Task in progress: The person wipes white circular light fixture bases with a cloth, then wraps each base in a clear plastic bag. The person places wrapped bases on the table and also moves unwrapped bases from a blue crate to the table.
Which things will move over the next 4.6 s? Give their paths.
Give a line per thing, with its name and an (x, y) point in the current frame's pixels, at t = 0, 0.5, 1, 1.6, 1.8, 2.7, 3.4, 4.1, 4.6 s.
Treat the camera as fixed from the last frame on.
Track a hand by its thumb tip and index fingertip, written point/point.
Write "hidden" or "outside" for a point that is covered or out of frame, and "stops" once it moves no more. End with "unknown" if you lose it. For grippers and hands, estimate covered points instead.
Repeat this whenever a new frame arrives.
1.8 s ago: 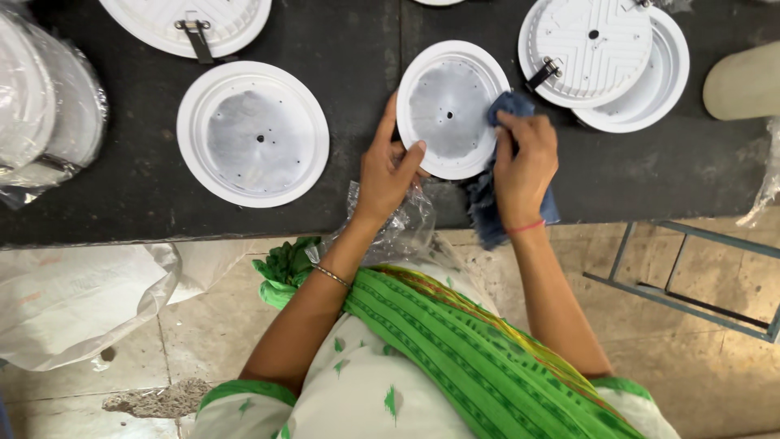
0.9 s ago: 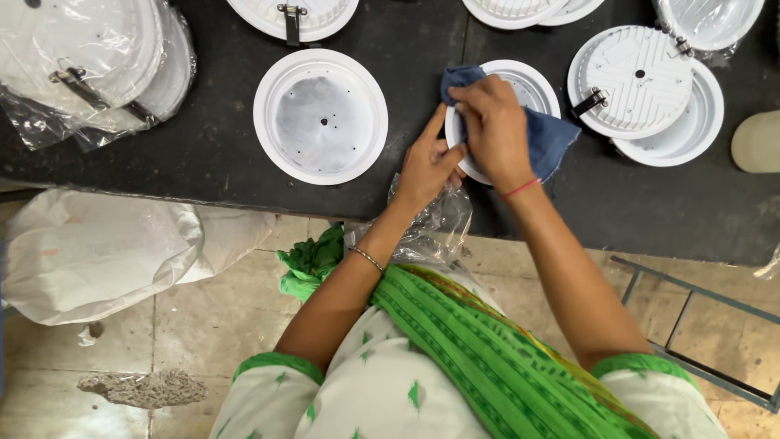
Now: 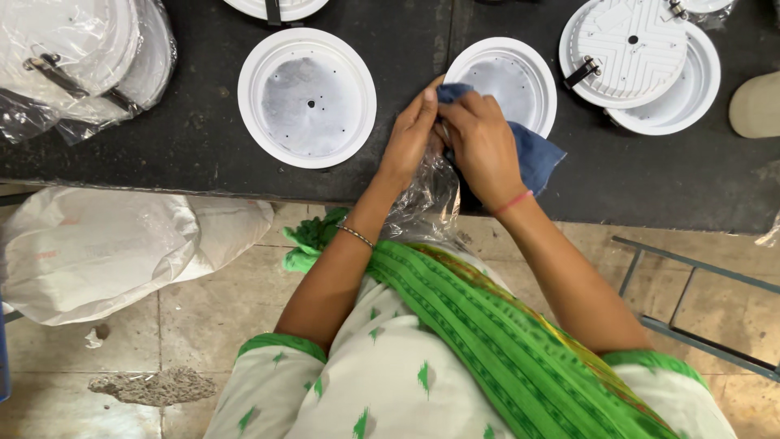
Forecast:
white round light fixture base: (501, 95) (497, 107) (494, 106) (500, 105) (501, 113) (503, 107) (491, 52) stops
blue denim cloth: (518, 146) (557, 202) (567, 90) (541, 162) (569, 206) (539, 198) (569, 154) (574, 144) (574, 144)
clear plastic bag: (424, 201) (424, 201) (424, 201) (424, 201) (424, 201) (424, 201) (424, 201) (373, 241) (293, 258)
left hand: (429, 90)/(449, 79) (454, 116)/(446, 78) (449, 116)/(440, 80) (441, 104)/(438, 84) (455, 117)/(449, 80) (453, 109)/(443, 80) (428, 163)/(403, 97) (364, 262)/(292, 215) (237, 308)/(238, 291)
right hand: (449, 124)/(441, 113) (519, 174)/(515, 159) (508, 57)/(498, 41) (466, 166)/(452, 153) (513, 188)/(501, 172) (526, 174)/(525, 161) (582, 132)/(585, 121) (395, 200)/(384, 195) (328, 221)/(321, 214)

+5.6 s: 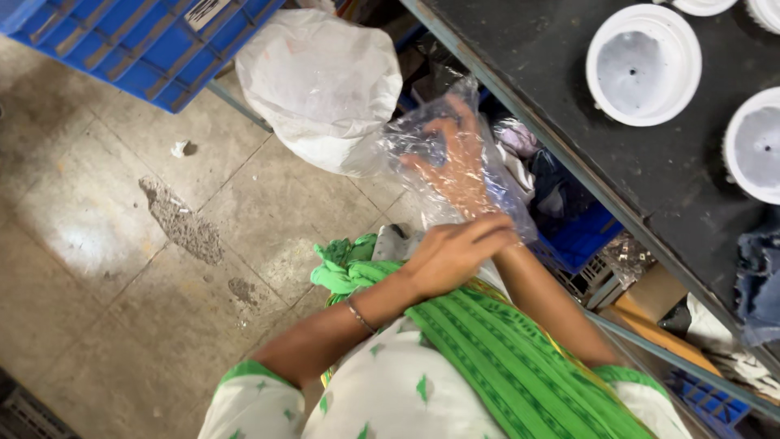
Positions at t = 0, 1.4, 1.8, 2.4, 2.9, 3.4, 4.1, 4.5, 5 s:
white round light fixture base: (643, 66) (681, 99) (649, 149) (645, 170) (627, 192) (666, 159) (616, 98) (618, 98) (622, 95)
clear plastic bag: (453, 168) (515, 159) (544, 169) (550, 179) (581, 150) (696, 146) (625, 107) (626, 116) (630, 113)
left hand: (479, 250)/(511, 239) (471, 174)/(505, 115) (508, 166)/(536, 112) (527, 179)/(538, 132) (668, 216)/(712, 150) (760, 270)/outside (585, 183)/(657, 97) (603, 190)/(672, 130) (604, 185)/(674, 116)
right hand: (405, 168)/(426, 126) (752, 127)/(732, 106) (723, 170)/(707, 149) (726, 191)/(697, 167) (697, 207)/(672, 193) (730, 202)/(704, 171) (636, 141)/(641, 125) (657, 192)/(709, 170) (637, 154)/(657, 141)

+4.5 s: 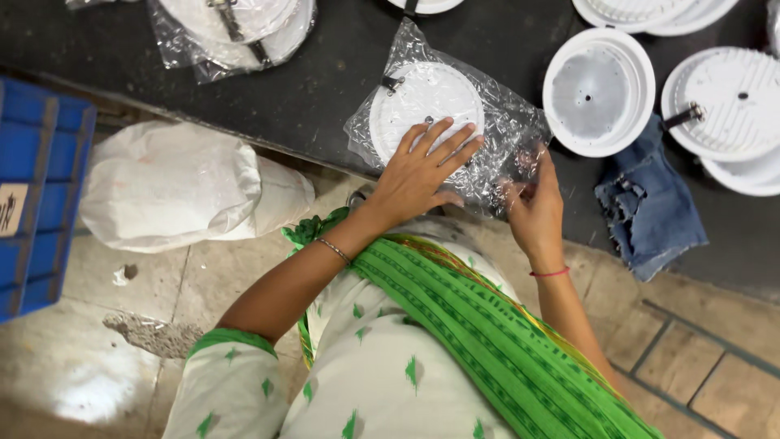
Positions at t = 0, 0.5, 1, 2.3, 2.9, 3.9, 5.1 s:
white round light fixture base: (427, 116) (425, 118) (426, 113) (476, 161) (475, 159) (483, 153) (506, 157)
clear plastic bag: (448, 122) (446, 123) (441, 115) (494, 108) (491, 120) (493, 96) (503, 121)
left hand: (457, 206)/(479, 138) (455, 202)/(472, 127) (461, 180)/(480, 124) (485, 92)/(486, 63) (503, 101)/(468, 92) (468, 116)/(472, 97) (491, 124)/(491, 108)
right hand: (507, 183)/(541, 144) (468, 163)/(478, 144) (476, 153)/(480, 134) (511, 113)/(486, 95) (509, 106)/(488, 99) (557, 127)/(532, 106) (516, 128)/(511, 103)

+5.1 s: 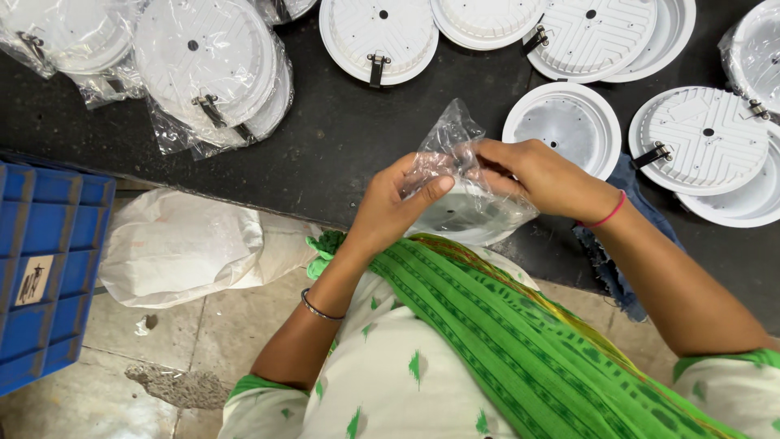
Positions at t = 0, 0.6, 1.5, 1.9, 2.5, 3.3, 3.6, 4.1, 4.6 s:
white round light fixture base: (469, 210) (462, 216) (455, 218) (465, 220) (462, 217) (471, 214) (479, 209) (466, 200) (554, 144)
clear plastic bag: (463, 177) (465, 199) (473, 205) (470, 205) (467, 203) (472, 207) (479, 201) (466, 192) (557, 149)
left hand: (447, 183)/(450, 165) (448, 182)/(457, 160) (514, 235)/(495, 200) (464, 184)/(451, 172) (429, 185)/(444, 178) (440, 185)/(466, 173) (468, 189)/(472, 173) (462, 165)/(459, 147) (397, 136)/(394, 104)
right hand: (477, 181)/(471, 158) (472, 195)/(468, 181) (476, 197)/(463, 174) (475, 189)/(470, 179) (483, 185)/(471, 157) (501, 182)/(481, 176) (506, 197)/(490, 172) (485, 167)/(490, 153) (550, 146)/(515, 138)

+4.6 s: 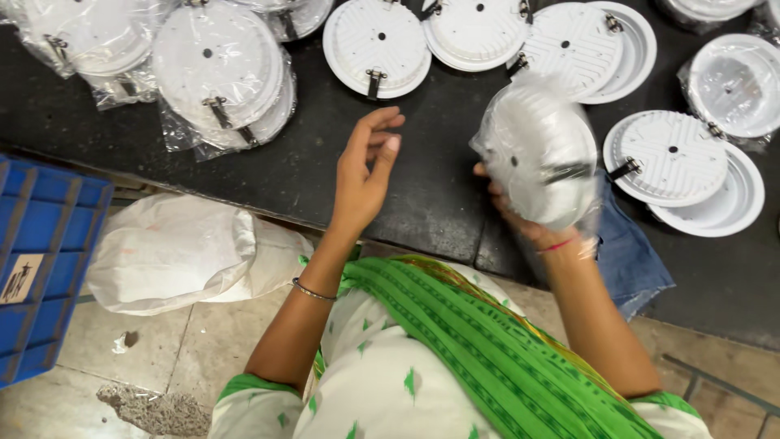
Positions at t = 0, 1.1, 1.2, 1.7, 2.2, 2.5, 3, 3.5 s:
white round light fixture base: (537, 156) (565, 217) (559, 201) (699, 143) (736, 83) (727, 95) stops
clear plastic bag: (540, 161) (568, 220) (562, 204) (692, 144) (730, 88) (721, 101) (733, 105) (733, 105)
left hand: (395, 140)/(393, 112) (529, 190)/(538, 181) (524, 179)/(534, 171) (643, 102)/(638, 100) (714, 48)/(709, 27) (692, 79)/(685, 41) (694, 65)/(678, 23) (529, 151)/(519, 123)
right hand: (534, 157)/(502, 150) (536, 266)/(501, 270) (533, 252)/(511, 249) (771, 146)/outside (763, 110)/outside (747, 124)/(779, 116) outside (702, 178)/(691, 164)

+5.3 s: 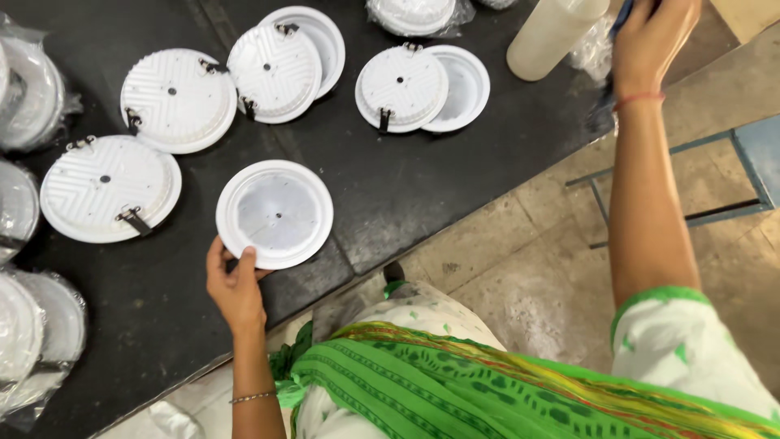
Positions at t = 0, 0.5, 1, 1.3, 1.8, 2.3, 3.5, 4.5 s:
white round light fixture base: (274, 215) (257, 224) (251, 224) (250, 224) (265, 216) (288, 199) (307, 197) (303, 196)
blue denim cloth: (607, 85) (624, 55) (638, 29) (653, 62) (558, 71) (514, 114) (383, 245) (327, 172)
translucent plastic bottle: (551, 34) (592, 11) outside outside (533, 39) hidden (469, 78) (469, 78)
left hand: (249, 250)/(228, 234) (240, 250)/(221, 243) (234, 250)/(217, 245) (231, 248)/(217, 243) (230, 246)/(226, 241) (237, 223)/(224, 220) (252, 209)/(239, 191) (278, 240)/(240, 197)

